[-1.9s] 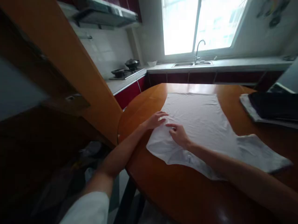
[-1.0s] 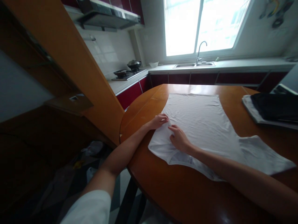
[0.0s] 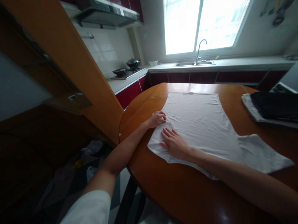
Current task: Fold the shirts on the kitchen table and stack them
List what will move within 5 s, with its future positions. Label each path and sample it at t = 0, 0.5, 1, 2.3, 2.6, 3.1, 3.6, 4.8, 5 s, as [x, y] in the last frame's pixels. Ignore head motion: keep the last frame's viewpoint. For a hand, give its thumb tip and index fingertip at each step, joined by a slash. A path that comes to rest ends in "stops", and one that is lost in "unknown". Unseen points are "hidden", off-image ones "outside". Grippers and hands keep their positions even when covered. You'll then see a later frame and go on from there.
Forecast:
white T-shirt: [199, 128] [199, 127] [199, 128] [198, 127] [197, 127] [193, 123] [189, 120] [194, 120] [194, 120]
right hand: [160, 143]/[160, 133] [161, 139]/[161, 132] [165, 134]/[166, 124] [170, 134]/[167, 124] [170, 133]/[166, 124] [176, 125]/[171, 118] [250, 129]/[245, 127] [260, 139]/[251, 137] [249, 132]/[241, 129]

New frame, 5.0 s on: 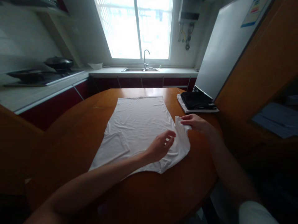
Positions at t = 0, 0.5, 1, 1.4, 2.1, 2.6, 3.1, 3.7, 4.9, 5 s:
left hand: [175, 139]/[177, 137] [167, 139]/[170, 133] unknown
right hand: [179, 124]/[177, 123] [173, 121]/[171, 121] [172, 123]/[171, 125] [170, 125]/[171, 127] [169, 126]/[172, 125] [166, 125]/[167, 125] [163, 126]/[165, 127] [164, 125]/[163, 122] [170, 119]/[168, 119] [171, 119]/[167, 119]

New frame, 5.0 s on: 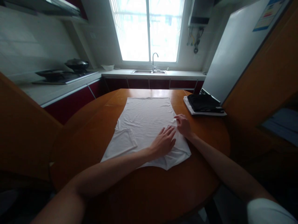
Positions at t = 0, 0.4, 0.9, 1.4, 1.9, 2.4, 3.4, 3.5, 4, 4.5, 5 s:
left hand: [177, 140]/[178, 133] [175, 143]/[171, 130] [138, 128]/[138, 121] [135, 130]/[134, 124] [135, 131]/[134, 124] [135, 130]/[134, 124] [135, 130]/[133, 123] [136, 131]/[135, 124] [136, 131]/[136, 125] [137, 132]/[137, 124] [123, 175]/[133, 156]
right hand: [177, 120]/[173, 119] [169, 128]/[169, 122] [170, 127]/[170, 119] [162, 141]/[165, 142] [166, 132]/[166, 128] [168, 133]/[171, 125] [167, 136]/[167, 126] [164, 139]/[164, 129] [164, 139]/[164, 129] [170, 132]/[170, 124] [176, 163]/[168, 149]

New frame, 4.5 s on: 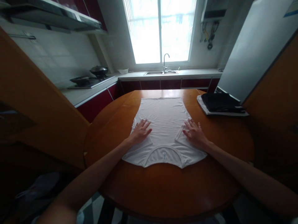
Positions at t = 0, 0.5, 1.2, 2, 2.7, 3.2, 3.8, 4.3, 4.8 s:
left hand: [151, 130]/[151, 123] [141, 168]/[150, 152] [123, 159]/[137, 156] [123, 164]/[131, 164] [126, 137]/[126, 136] [133, 125]/[133, 126] [136, 121]/[135, 121] [137, 120]/[136, 120] [150, 128]/[149, 122]
right hand: [184, 131]/[184, 123] [191, 161]/[183, 148] [205, 156]/[192, 153] [207, 157]/[199, 157] [198, 124]/[196, 126] [185, 118]/[186, 120] [182, 116]/[184, 117] [184, 116]/[184, 116] [180, 119]/[178, 115]

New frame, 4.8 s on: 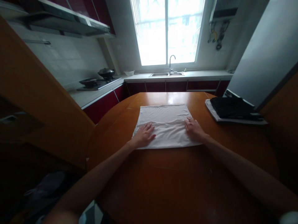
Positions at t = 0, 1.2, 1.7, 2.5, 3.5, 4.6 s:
left hand: [155, 134]/[154, 126] [168, 142]/[170, 132] [168, 143]/[169, 134] [159, 135]/[159, 128] [158, 135]/[158, 126] [140, 147]/[143, 136]
right hand: [187, 124]/[185, 120] [171, 136]/[170, 127] [175, 133]/[176, 125] [176, 132]/[178, 124] [183, 128]/[185, 119] [191, 134]/[188, 125]

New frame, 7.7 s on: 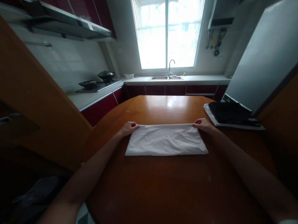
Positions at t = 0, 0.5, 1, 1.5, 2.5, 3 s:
left hand: [140, 127]/[138, 129] [140, 126]/[138, 127] [139, 126]/[139, 124] [169, 144]/[170, 134] [146, 127]/[144, 122] [167, 144]/[169, 135]
right hand: [192, 126]/[194, 126] [185, 125]/[183, 124] [178, 132]/[180, 126] [168, 142]/[167, 132] [190, 125]/[192, 121] [168, 144]/[167, 134]

